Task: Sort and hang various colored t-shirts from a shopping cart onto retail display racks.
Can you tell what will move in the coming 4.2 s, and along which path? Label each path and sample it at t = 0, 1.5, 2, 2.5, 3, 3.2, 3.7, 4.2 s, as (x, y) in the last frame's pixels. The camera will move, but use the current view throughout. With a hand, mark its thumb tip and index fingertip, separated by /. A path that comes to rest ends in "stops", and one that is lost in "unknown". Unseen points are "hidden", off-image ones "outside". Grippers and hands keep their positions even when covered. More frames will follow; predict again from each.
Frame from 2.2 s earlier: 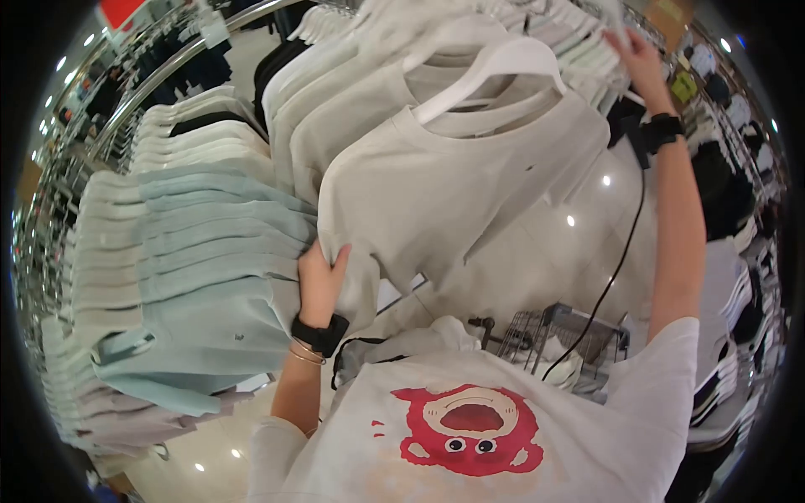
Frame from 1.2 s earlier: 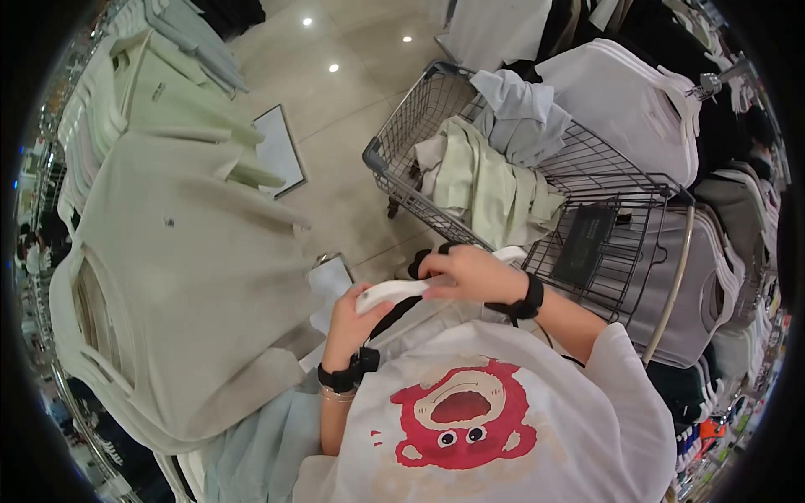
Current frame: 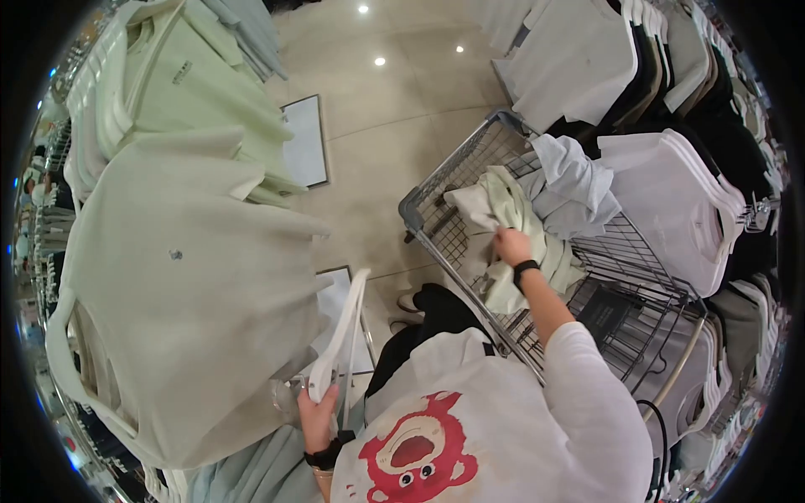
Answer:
white plastic hanger: (330, 358) (390, 464) (192, 400) (204, 391) (229, 397) (244, 384) (431, 401) (472, 418)
beige t-shirt: (475, 220) (270, 370) (334, 375) (347, 407) (364, 422) (389, 398) (456, 457) (513, 462)
left hand: (335, 387)/(327, 380) (290, 454)/(269, 408) (293, 448)/(275, 408) (299, 429)/(280, 391) (323, 483)/(306, 461) (329, 467)/(314, 443) (447, 445)/(430, 435) (469, 459)/(470, 448)
right hand: (499, 239)/(502, 240) (409, 373)/(382, 324) (513, 305)/(473, 287) (399, 349)/(369, 324) (541, 322)/(543, 314) (521, 306)/(510, 306) (456, 451)/(458, 427) unknown

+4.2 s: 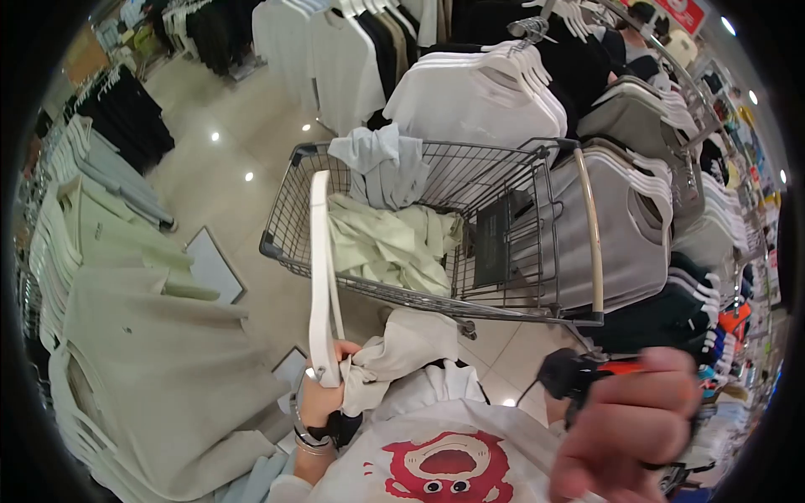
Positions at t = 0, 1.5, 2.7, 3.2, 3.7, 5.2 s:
white plastic hanger: (322, 327) (392, 286) (339, 328) (254, 379) (289, 417) (163, 428)
beige t-shirt: (396, 352) (463, 320) (436, 311) (414, 291) (394, 288) (219, 398)
left hand: (361, 375)/(349, 361) (433, 322)/(418, 307) (391, 369)/(365, 356) (276, 436)/(255, 404) (269, 466)/(264, 423) (174, 399)/(156, 403)
right hand: (546, 471)/(571, 498) (483, 304)/(476, 288) (466, 266)/(467, 273) (473, 262)/(470, 253) (465, 253)/(473, 256) (238, 381)/(210, 344)

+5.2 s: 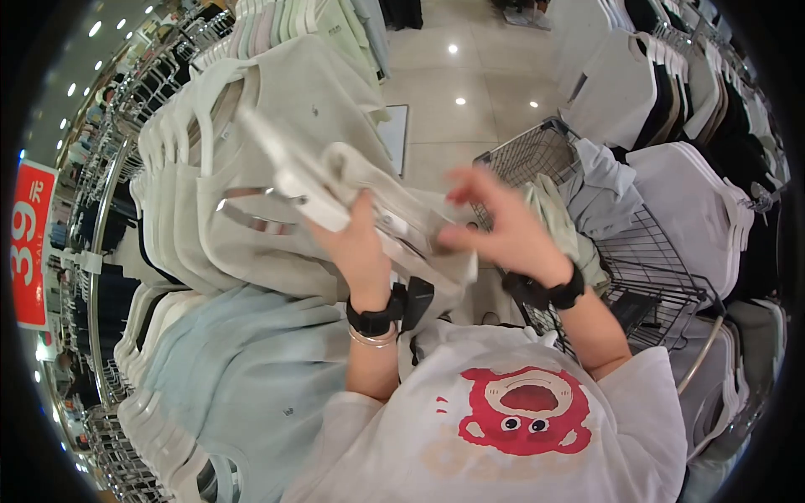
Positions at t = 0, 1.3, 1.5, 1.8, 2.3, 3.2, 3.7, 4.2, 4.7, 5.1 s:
white plastic hanger: (314, 199) (386, 301) (396, 317) (381, 283) (266, 230) (337, 139) (357, 124) (468, 164) (450, 201) (428, 215)
beige t-shirt: (409, 226) (489, 230) (488, 233) (438, 252) (400, 221) (443, 253) (445, 230) (447, 258) (460, 270) (459, 271)
left hand: (366, 188)/(331, 175) (364, 349)/(366, 329) (399, 343)/(388, 331) (392, 292)/(373, 290) (255, 274)/(235, 297) (318, 290)/(318, 278) (398, 251)/(383, 243) (343, 297)/(329, 299) (388, 282)/(371, 276) (375, 287)/(354, 280)
right hand: (448, 230)/(452, 183) (504, 143)/(500, 144) (484, 130)/(480, 131) (419, 189)/(409, 179) (357, 197)/(336, 167) (421, 163)/(414, 141) (445, 166)/(436, 137) (511, 181)/(512, 154) (502, 211)/(499, 187) (496, 192)/(486, 173)

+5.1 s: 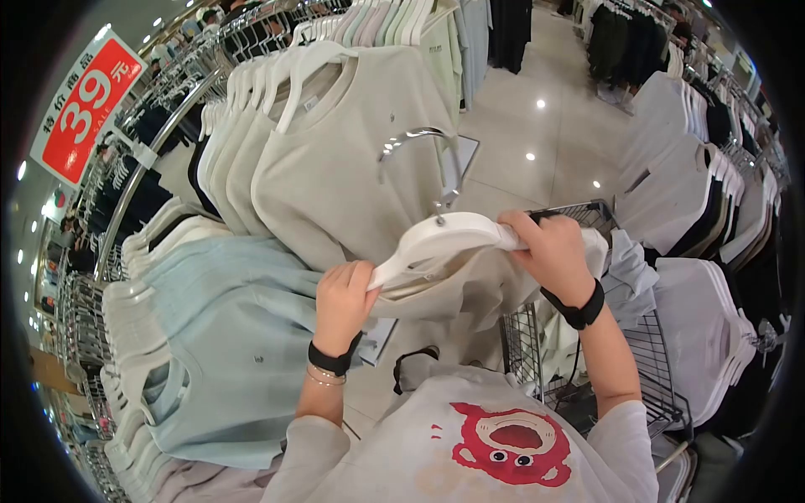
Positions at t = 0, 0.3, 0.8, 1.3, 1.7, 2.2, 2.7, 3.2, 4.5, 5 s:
white plastic hanger: (447, 236) (438, 139) (353, 62) (301, 91) (303, 99) (175, 415) stops
beige t-shirt: (459, 302) (435, 271) (374, 189) (341, 180) (339, 194) (308, 387) stops
metal shopping cart: (585, 327) (585, 327) (585, 327) (585, 327) (585, 327) (551, 207) (589, 255) (605, 261) (594, 356) (594, 332)
left hand: (382, 283)/(368, 269) (351, 222)/(329, 213) (284, 122)/(269, 119) (252, 144)/(237, 139) (259, 160)/(250, 150) (359, 164)/(355, 138) (377, 287)/(370, 289) (411, 301)/(406, 304) (547, 366)/(559, 341) (540, 377)/(535, 363)
right hand: (513, 243)/(509, 223) (504, 179)/(510, 162) (394, 74)/(407, 69) (340, 71)/(353, 61) (378, 74)/(378, 68) (513, 217)/(529, 190) (521, 257)/(524, 237) (519, 252)/(520, 238) (539, 446)/(544, 446) (564, 341)/(574, 329)

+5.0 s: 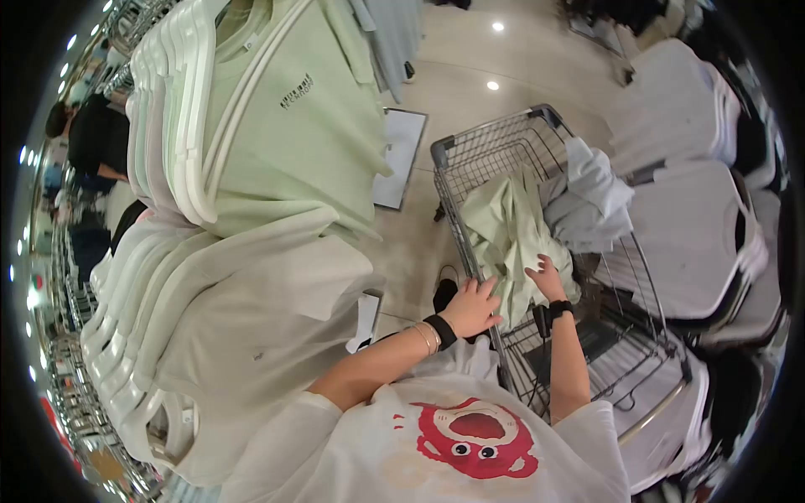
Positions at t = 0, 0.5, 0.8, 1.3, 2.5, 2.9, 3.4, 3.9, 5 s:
metal shopping cart: (553, 258) (543, 229) (536, 241) stops
light green t-shirt: (509, 233) (505, 222) (509, 227) (530, 229) (446, 322) (280, 265) (226, 201) (298, 219) (295, 254)
white plastic hanger: (220, 82) (220, 82) (220, 82) (220, 82) (220, 82) (220, 82) (220, 82) (220, 82) (186, 150)
left hand: (498, 317)/(490, 301) (493, 309)/(493, 292) (461, 272)/(463, 240) (498, 256)/(504, 233) (403, 300)/(402, 294) (148, 385)/(153, 380) (254, 286)/(161, 271) (204, 239)/(175, 226) (205, 308)/(202, 278)
right hand: (525, 272)/(536, 258) (526, 239)/(534, 243) (541, 214)/(537, 222) (566, 239)/(569, 257) (486, 252)/(496, 179) (383, 113)/(375, 108) (136, 168)/(136, 200) (219, 138)/(205, 163) (250, 62)/(250, 44)

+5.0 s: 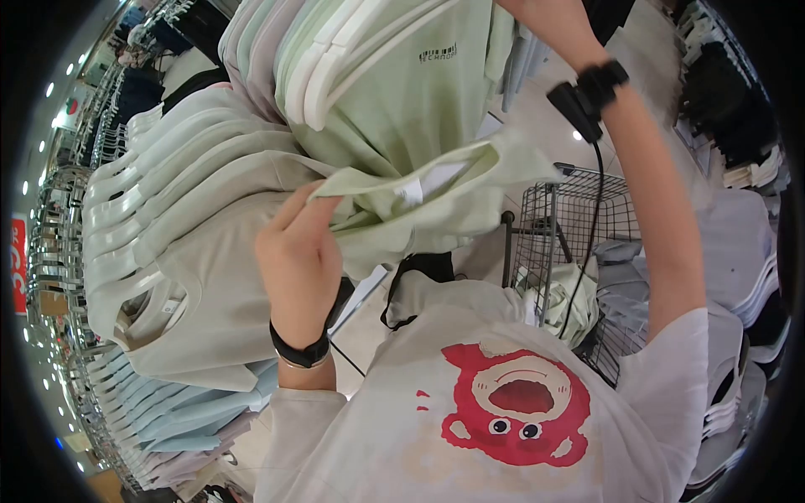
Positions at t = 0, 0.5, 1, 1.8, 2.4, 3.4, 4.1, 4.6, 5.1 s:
light green t-shirt: (421, 207) (369, 222) (427, 181) (501, 193) (460, 208) (483, 239) (461, 141) (489, 115) (478, 87)
white plastic hanger: (371, 31) (382, 19) (595, 62) (669, 210) (573, 163) (604, 205) (519, 2) outside outside
left hand: (314, 225)/(335, 188) (301, 233)/(318, 191) (374, 192)/(404, 135) (467, 148)/(511, 116) (410, 118)/(427, 88) (331, 195)/(341, 161) (367, 114)/(348, 83) (392, 43)/(364, 24) (371, 3)/outside
right hand: outside outside (664, 95)/(657, 76) (688, 240)/(650, 199) (596, 195)/(539, 168) (602, 218)/(610, 204) (544, 14)/(546, 1) outside outside

